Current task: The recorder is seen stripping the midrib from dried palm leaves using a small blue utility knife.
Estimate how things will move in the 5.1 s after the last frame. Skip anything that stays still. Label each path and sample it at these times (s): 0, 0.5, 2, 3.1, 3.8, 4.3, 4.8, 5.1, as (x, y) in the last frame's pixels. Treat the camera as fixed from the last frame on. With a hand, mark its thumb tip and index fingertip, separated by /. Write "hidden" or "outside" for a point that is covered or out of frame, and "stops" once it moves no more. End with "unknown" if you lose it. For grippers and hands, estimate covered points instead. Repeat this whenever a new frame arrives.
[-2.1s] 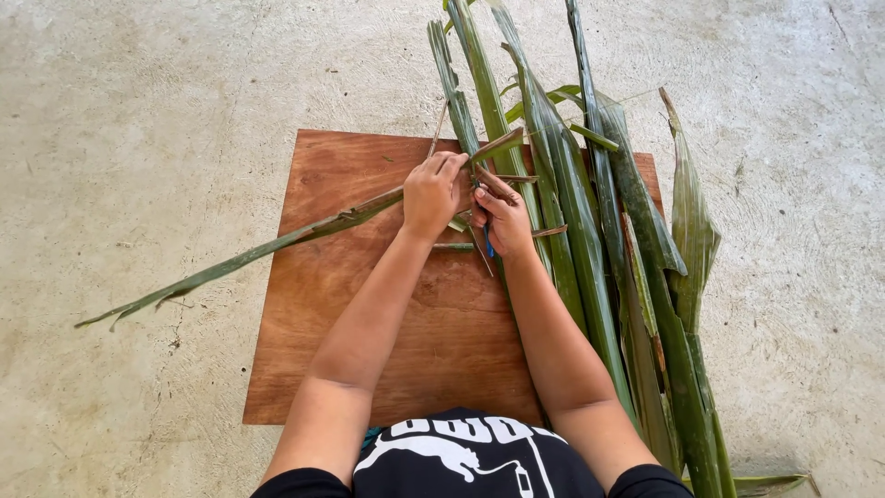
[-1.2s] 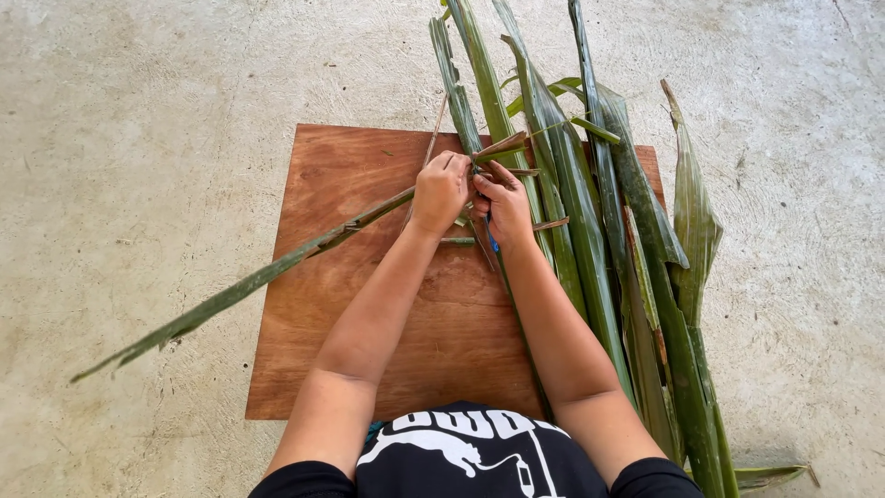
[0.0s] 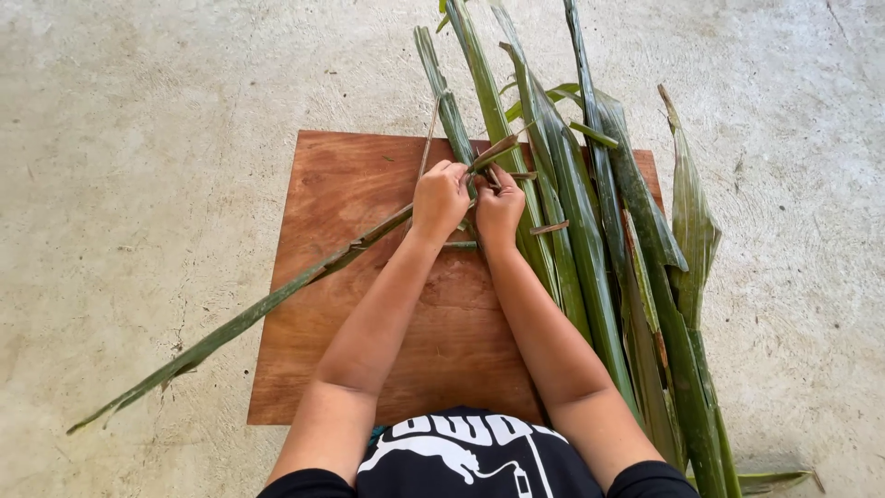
long green palm leaf with midrib: (329, 263) (326, 240) (323, 227) (327, 231) (333, 232) (335, 241) (331, 232) (332, 230)
small blue utility knife: (512, 222) (526, 214) (490, 234) (508, 213) (492, 233) (485, 206) (477, 179) (473, 162)
left hand: (464, 175)/(465, 169) (452, 161)/(453, 162) (465, 164)/(466, 171) (462, 158)/(462, 155) (463, 164)/(460, 159) (470, 167)/(466, 166) (464, 150)/(462, 151) (464, 154)/(465, 157)
right hand: (481, 173)/(487, 154) (537, 158)/(542, 143) (480, 187)/(476, 164) (506, 167)/(509, 141) (474, 182)/(471, 160) (502, 161)/(507, 141) (499, 168)/(509, 140) (472, 177)/(473, 151)

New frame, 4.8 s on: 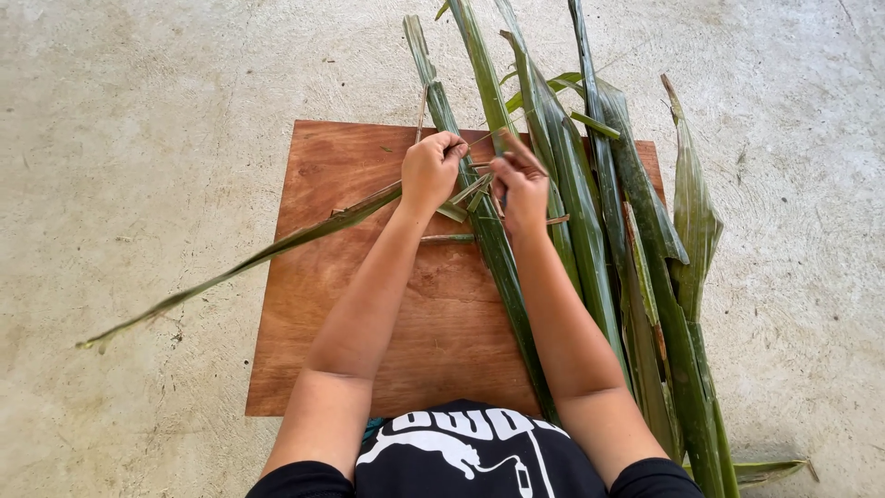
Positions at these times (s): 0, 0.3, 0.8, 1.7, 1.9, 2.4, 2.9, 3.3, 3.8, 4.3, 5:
long green palm leaf with midrib: (329, 225) (330, 223) (332, 228) (333, 209) (334, 207) (328, 207) (339, 233) (338, 233) (332, 235) (338, 229) (337, 205)
small blue utility knife: (477, 171) (473, 154) (482, 152) (528, 210) (498, 223) (492, 226) (490, 233) (487, 230) (521, 212) (490, 234) (486, 229)
left hand: (463, 142)/(462, 143) (464, 146)/(465, 149) (470, 148)/(470, 147) (463, 149)/(464, 147) (468, 158)/(469, 143) (450, 162)/(452, 157) (459, 172)/(464, 162) (462, 167)/(464, 160) (452, 172)/(455, 169) (463, 166)/(463, 158) (460, 169)/(463, 157)
right hand: (499, 160)/(509, 132) (471, 170)/(473, 143) (479, 164)/(484, 144) (530, 150)/(538, 127) (495, 159)/(493, 137) (488, 170)/(488, 150) (475, 177)/(474, 164) (471, 176)/(471, 164) (524, 151)/(527, 140) (481, 180)/(481, 163) (487, 178)/(482, 166)

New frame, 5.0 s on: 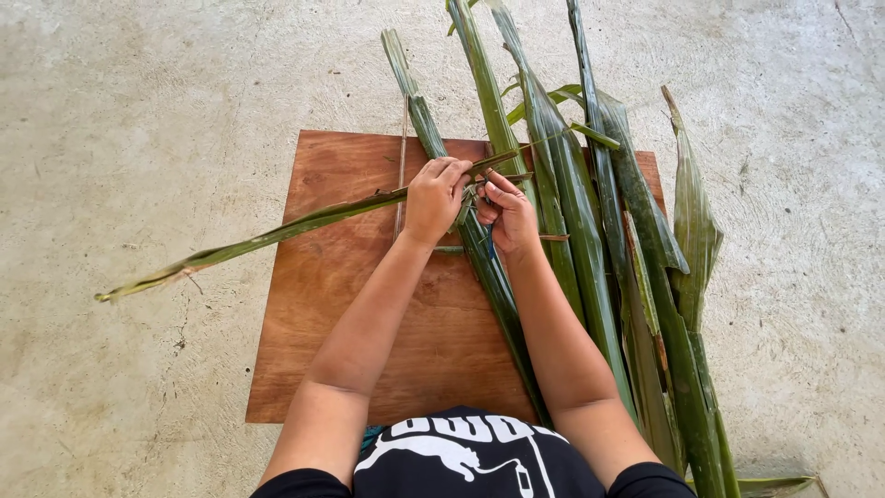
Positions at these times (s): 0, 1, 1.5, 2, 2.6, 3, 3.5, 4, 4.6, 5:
long green palm leaf with midrib: (343, 210) (344, 213) (344, 214) (345, 215) (334, 220) (312, 217) (315, 224) (335, 219) (344, 244) (343, 238)
small blue utility knife: (489, 235) (501, 232) (500, 233) (493, 183) (513, 225) (501, 242) (518, 231) (503, 229) (495, 231) (527, 228)
right hand: (491, 184)/(486, 173) (496, 186)/(493, 166) (491, 189)/(488, 166) (484, 187)/(487, 164) (517, 172)/(526, 146) (486, 186)/(481, 166) (523, 170)/(524, 156) (505, 173)/(503, 148) (492, 178)/(497, 159) (539, 165)/(544, 150)

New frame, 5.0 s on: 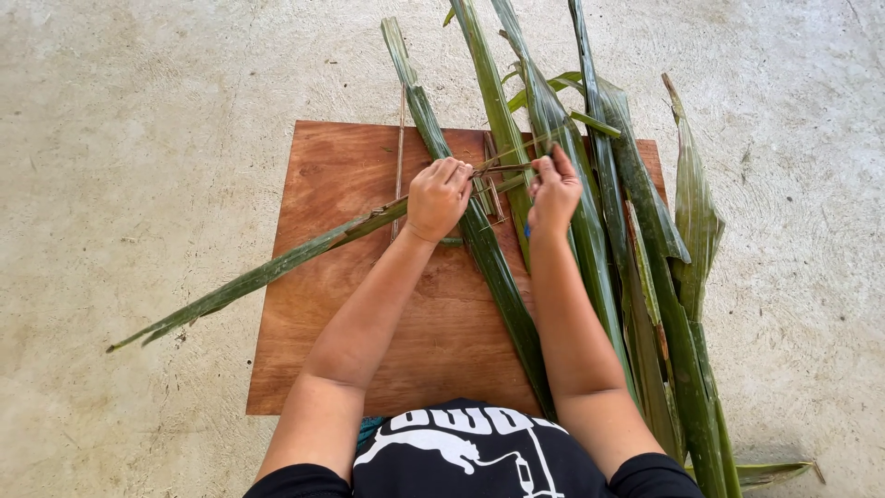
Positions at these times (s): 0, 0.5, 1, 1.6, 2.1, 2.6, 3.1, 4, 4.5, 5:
long green palm leaf with midrib: (343, 232) (340, 221) (339, 225) (353, 191) (358, 196) (334, 209) (359, 220) (358, 206) stops
small blue utility knife: (528, 221) (489, 208) (528, 215) (519, 213) (498, 230) (499, 234) (497, 235) (494, 235) (494, 235) (495, 219)
left hand: (470, 178)/(469, 168) (472, 161)/(472, 161) (467, 169)/(466, 167) (471, 187)/(454, 152) (468, 156)/(469, 153) (469, 166)/(472, 156) (470, 164)/(475, 152) (463, 157)/(462, 155) (466, 161)/(468, 156) (466, 152)/(465, 157)
right hand: (540, 158)/(545, 142) (480, 180)/(482, 156) (540, 156)/(545, 140) (531, 156)/(528, 135) (488, 174)/(488, 147) (483, 168)/(481, 161) (482, 163)/(482, 147) (483, 176)/(478, 154) stops

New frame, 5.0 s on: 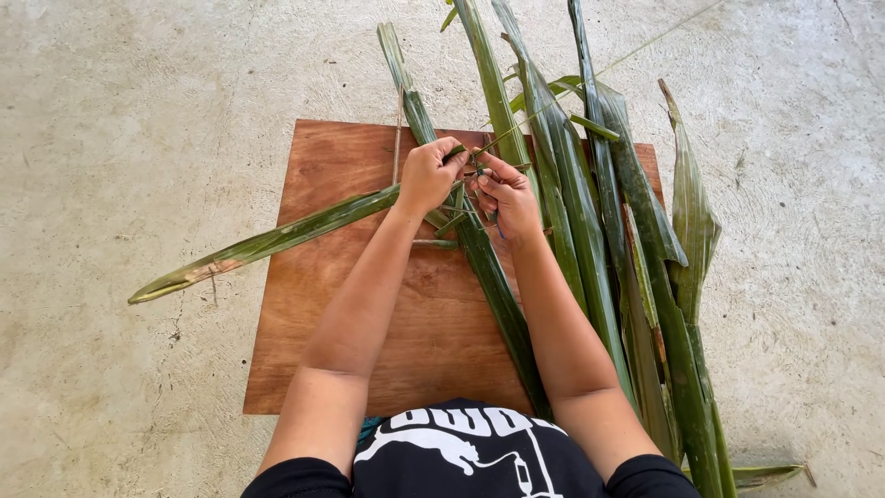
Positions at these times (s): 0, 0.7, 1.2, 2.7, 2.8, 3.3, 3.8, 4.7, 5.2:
long green palm leaf with midrib: (357, 209) (354, 213) (345, 220) (356, 226) (356, 227) (346, 239) (360, 225) (363, 241) (358, 209)
small blue utility knife: (494, 217) (521, 209) (507, 213) (522, 213) (502, 220) (504, 218) (483, 159) (506, 192) (518, 210)
left hand: (465, 150)/(464, 156) (468, 157)/(464, 156) (458, 145)/(465, 166) (466, 161)/(462, 157) (468, 160)/(464, 156) (466, 163)/(468, 158) (472, 161)/(471, 154) (477, 171)/(477, 162) (468, 144)/(471, 141)
right hand: (482, 179)/(479, 153) (535, 148)/(544, 126) (509, 160)/(506, 132) (532, 148)/(539, 130) (507, 156)/(509, 136) (503, 159)/(498, 136) (481, 168)/(481, 148) (506, 152)/(509, 135) (531, 147)/(532, 126)

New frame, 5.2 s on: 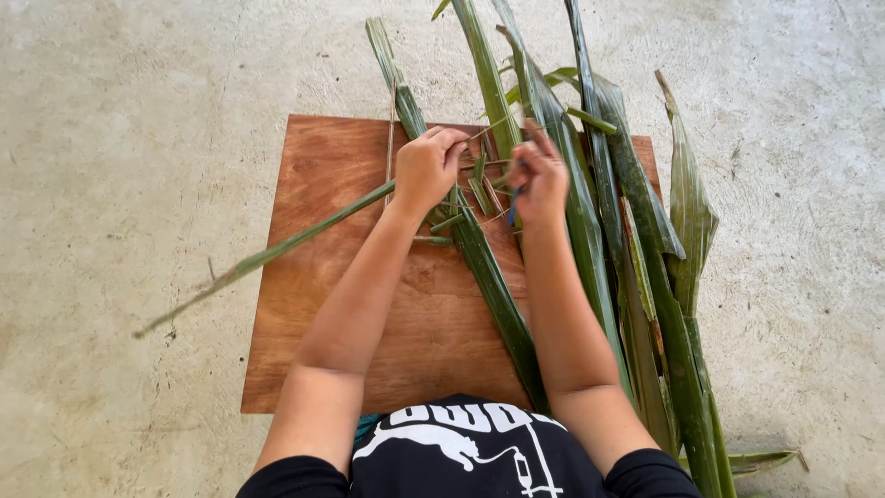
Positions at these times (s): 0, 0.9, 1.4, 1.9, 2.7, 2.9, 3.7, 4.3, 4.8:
long green palm leaf with midrib: (353, 209) (366, 197) (371, 203) (372, 211) (369, 195) (369, 195) (365, 208) (366, 205) (371, 202)
small blue utility knife: (513, 208) (491, 227) (489, 234) (474, 157) (492, 223) (487, 226) (512, 186) (487, 207) (475, 154)
left hand: (462, 142)/(465, 138) (462, 170)/(463, 145) (456, 169)/(461, 155) (462, 170)/(465, 157) (457, 142)/(455, 150) (458, 142)/(458, 149) (460, 157)/(458, 161) stops
right hand: (525, 144)/(526, 122) (488, 171)/(488, 157) (477, 175)/(473, 160) (476, 168)/(474, 154) (484, 166)/(482, 145) (478, 171)/(474, 148) (519, 148)/(521, 127) (480, 177)/(479, 146) (481, 169)/(474, 151)

